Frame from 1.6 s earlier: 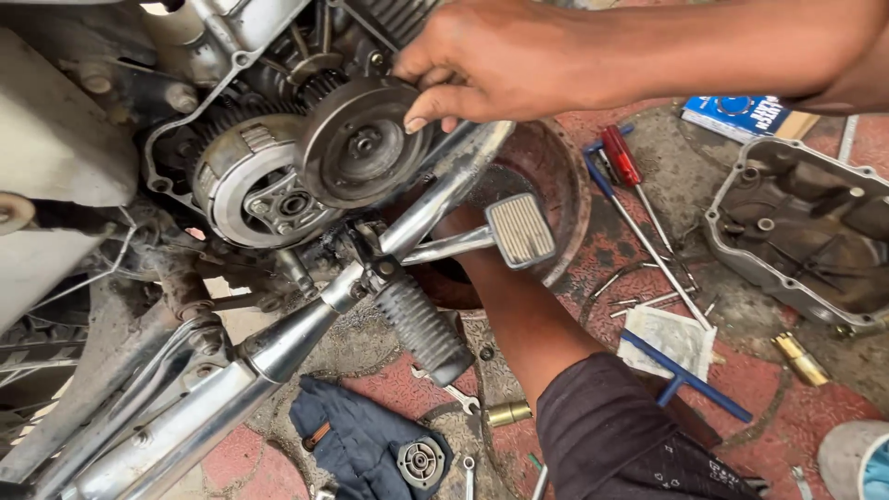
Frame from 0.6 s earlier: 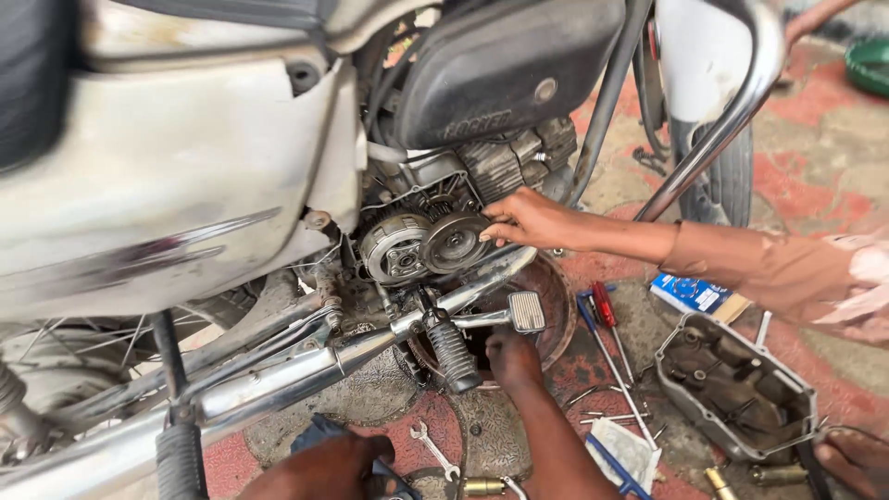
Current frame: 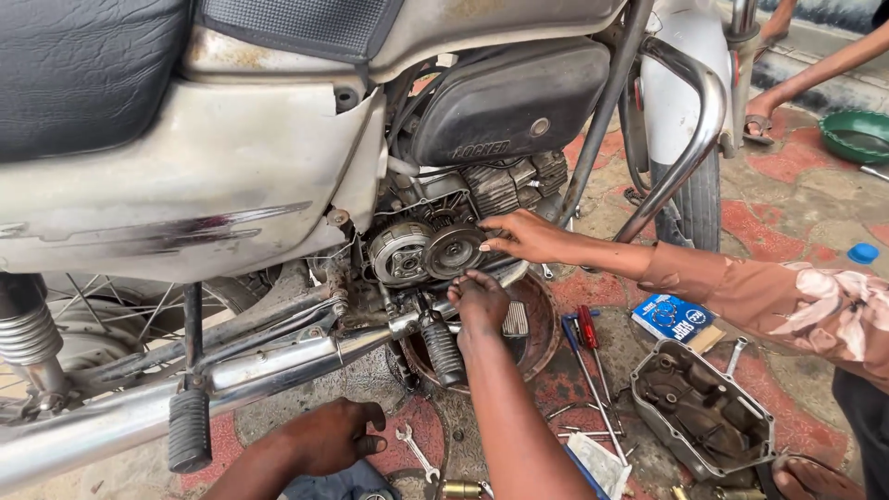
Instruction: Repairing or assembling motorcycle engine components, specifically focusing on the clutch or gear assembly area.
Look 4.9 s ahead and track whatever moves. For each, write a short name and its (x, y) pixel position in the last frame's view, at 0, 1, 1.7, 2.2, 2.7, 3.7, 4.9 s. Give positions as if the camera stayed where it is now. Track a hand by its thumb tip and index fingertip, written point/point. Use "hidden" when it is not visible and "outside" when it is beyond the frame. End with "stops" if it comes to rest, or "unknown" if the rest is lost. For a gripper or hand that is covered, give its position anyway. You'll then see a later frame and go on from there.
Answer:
left hand: (385, 442)/(379, 426) (405, 428)/(399, 424) (406, 426)/(397, 430) (412, 425)/(405, 426) (439, 286)/(434, 254) (490, 249)/(483, 233) (471, 256)/(479, 224)
right hand: (464, 281)/(466, 276) (471, 264)/(456, 254) (481, 252)/(467, 246) (476, 249)/(468, 239) (459, 262)/(461, 245) (470, 256)/(472, 246) (467, 262)/(472, 246)

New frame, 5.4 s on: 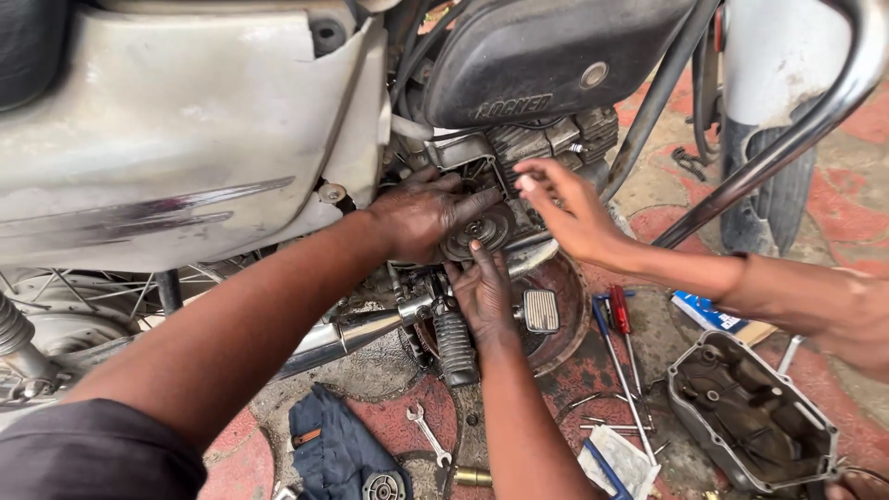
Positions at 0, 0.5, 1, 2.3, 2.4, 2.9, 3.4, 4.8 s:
round metal cover plate: (383, 487) (383, 487) (383, 487) (383, 487) (383, 487) (383, 487) (372, 481) outside
left hand: (445, 264)/(501, 191) (420, 238)/(467, 169) (432, 241)/(466, 169) (429, 234)/(468, 163) (427, 235)/(467, 164) (432, 237)/(473, 161) (445, 379)/(420, 304) (405, 395)/(404, 377)
right hand: (473, 245)/(480, 226) (454, 301)/(458, 276) (468, 301)/(460, 288) (480, 193)/(479, 178) (479, 193)/(477, 179) (488, 199)/(500, 183) (508, 204)/(510, 184) (497, 194)/(505, 186)

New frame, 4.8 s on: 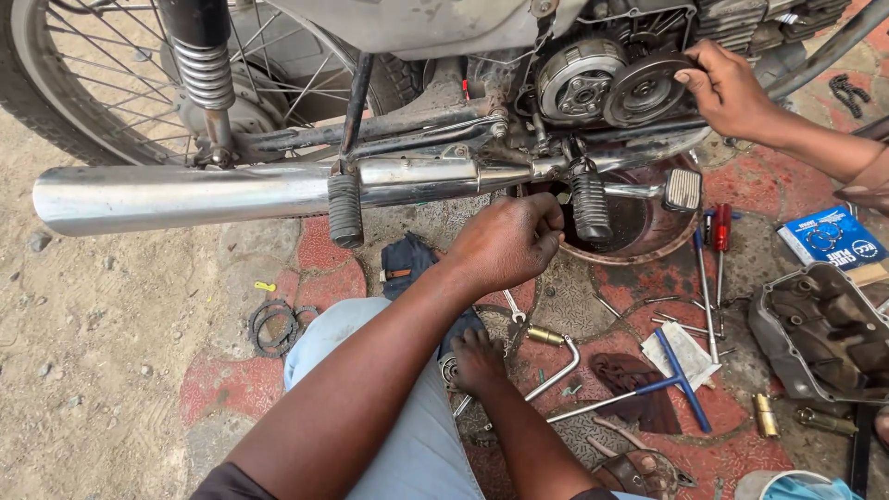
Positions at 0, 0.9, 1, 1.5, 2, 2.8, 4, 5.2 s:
round metal cover plate: (450, 369) (557, 225) (557, 225) (574, 262) (591, 229) (561, 233) (632, 132) (581, 127)
left hand: (553, 242)/(551, 228) (566, 202)/(552, 208) (573, 200)/(558, 210) (582, 234)/(557, 265) (587, 243)/(584, 234) (587, 200)/(596, 220) (573, 185)/(579, 199) (640, 100)/(650, 80)
right hand: (670, 77)/(679, 73) (679, 78)/(677, 77) (678, 82)/(673, 82) (680, 82)/(670, 85) (681, 84)/(670, 86) (681, 88)/(671, 94) (686, 91)/(673, 97) (631, 139)/(715, 103)

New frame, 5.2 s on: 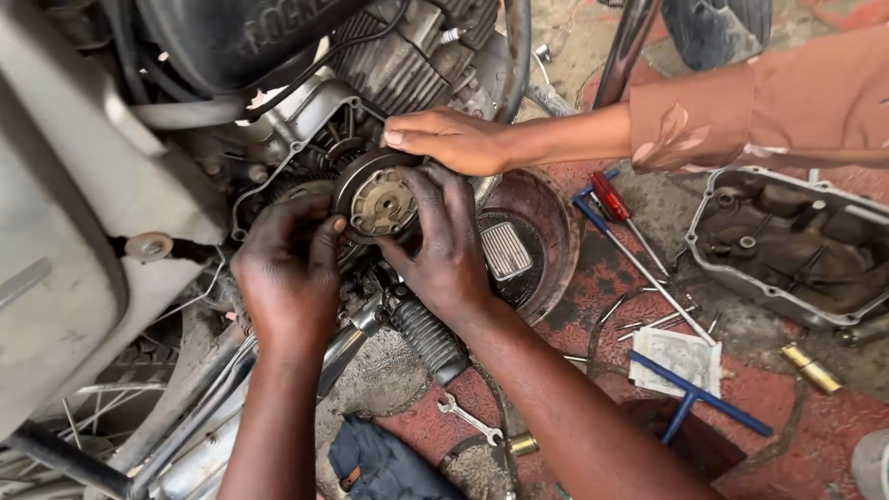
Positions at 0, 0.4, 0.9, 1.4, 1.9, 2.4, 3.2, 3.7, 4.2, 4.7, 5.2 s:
left hand: (340, 222)/(330, 201) (351, 226)/(331, 201) (351, 225)/(330, 200) (367, 221)/(341, 183) (355, 222)/(336, 184) (355, 225)/(342, 183) (355, 220)/(343, 180) (376, 213)/(349, 183) (363, 211)/(338, 181) (362, 214)/(342, 190) (363, 222)/(340, 197)
right hand: (381, 240)/(412, 167) (385, 235)/(409, 165) (386, 235)/(405, 165) (387, 235)/(399, 173) (385, 234)/(409, 163) (388, 237)/(410, 161) (391, 234)/(419, 160) (396, 233)/(407, 175) (407, 136)/(407, 158) (407, 184)/(401, 163) (400, 147)/(415, 164)

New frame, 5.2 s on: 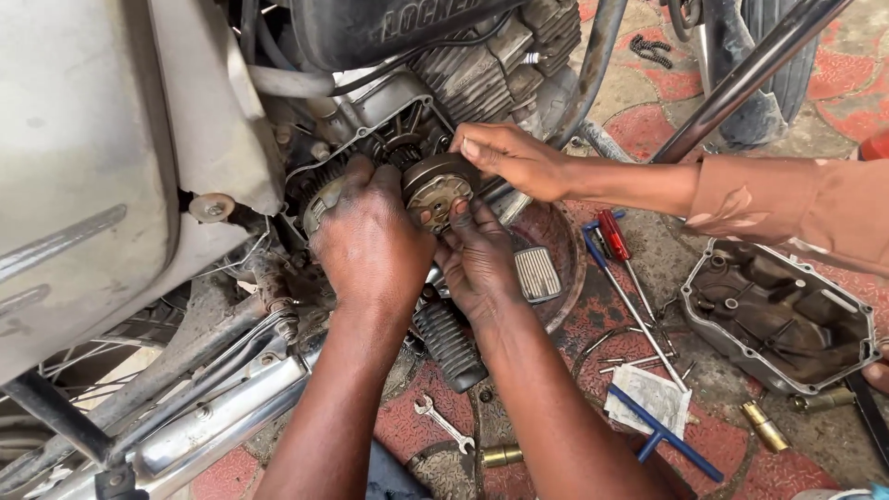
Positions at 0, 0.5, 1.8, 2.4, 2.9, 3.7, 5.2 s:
round metal cover plate: (440, 203) (451, 210) (425, 221) stops
dark blue cloth: (386, 475) (386, 475) (386, 475) (386, 475) (386, 475) (386, 475) (405, 435)
left hand: (410, 220)/(393, 192) (448, 202)/(412, 169) (396, 248)/(395, 198) (388, 234)/(403, 197) (390, 224)/(410, 191) (399, 217)/(418, 184) (375, 432)/(371, 427)
right hand: (458, 153)/(462, 171) (449, 148)/(442, 166) (465, 200)/(462, 185) (417, 246)/(437, 173) (533, 127)/(495, 107) (516, 108)/(488, 105) unknown

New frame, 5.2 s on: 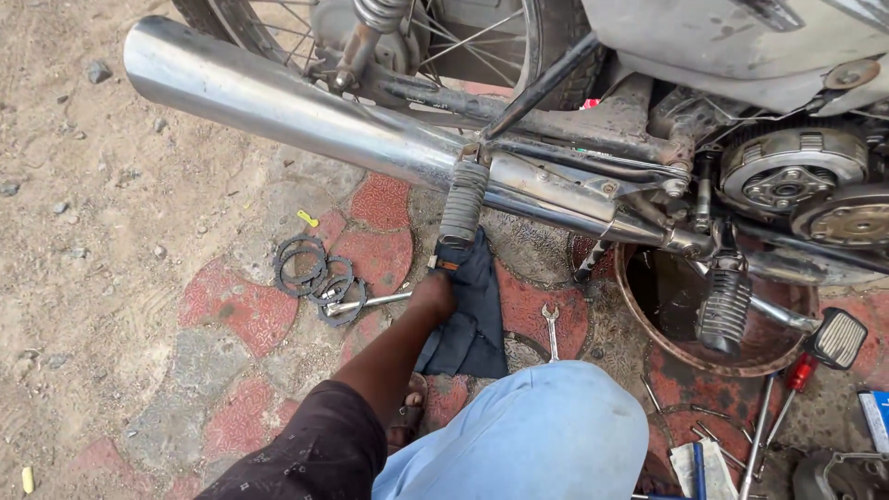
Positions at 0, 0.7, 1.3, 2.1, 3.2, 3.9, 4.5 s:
dark blue cloth: (469, 317) (465, 317) (455, 313) (447, 297) (478, 312) (489, 317) (482, 302)
left hand: (445, 292)/(442, 287) (460, 323)/(459, 325) (476, 345)/(478, 335) (481, 366)/(484, 368) (461, 341)/(460, 350) (490, 321)/(474, 302) (453, 333)/(450, 320)

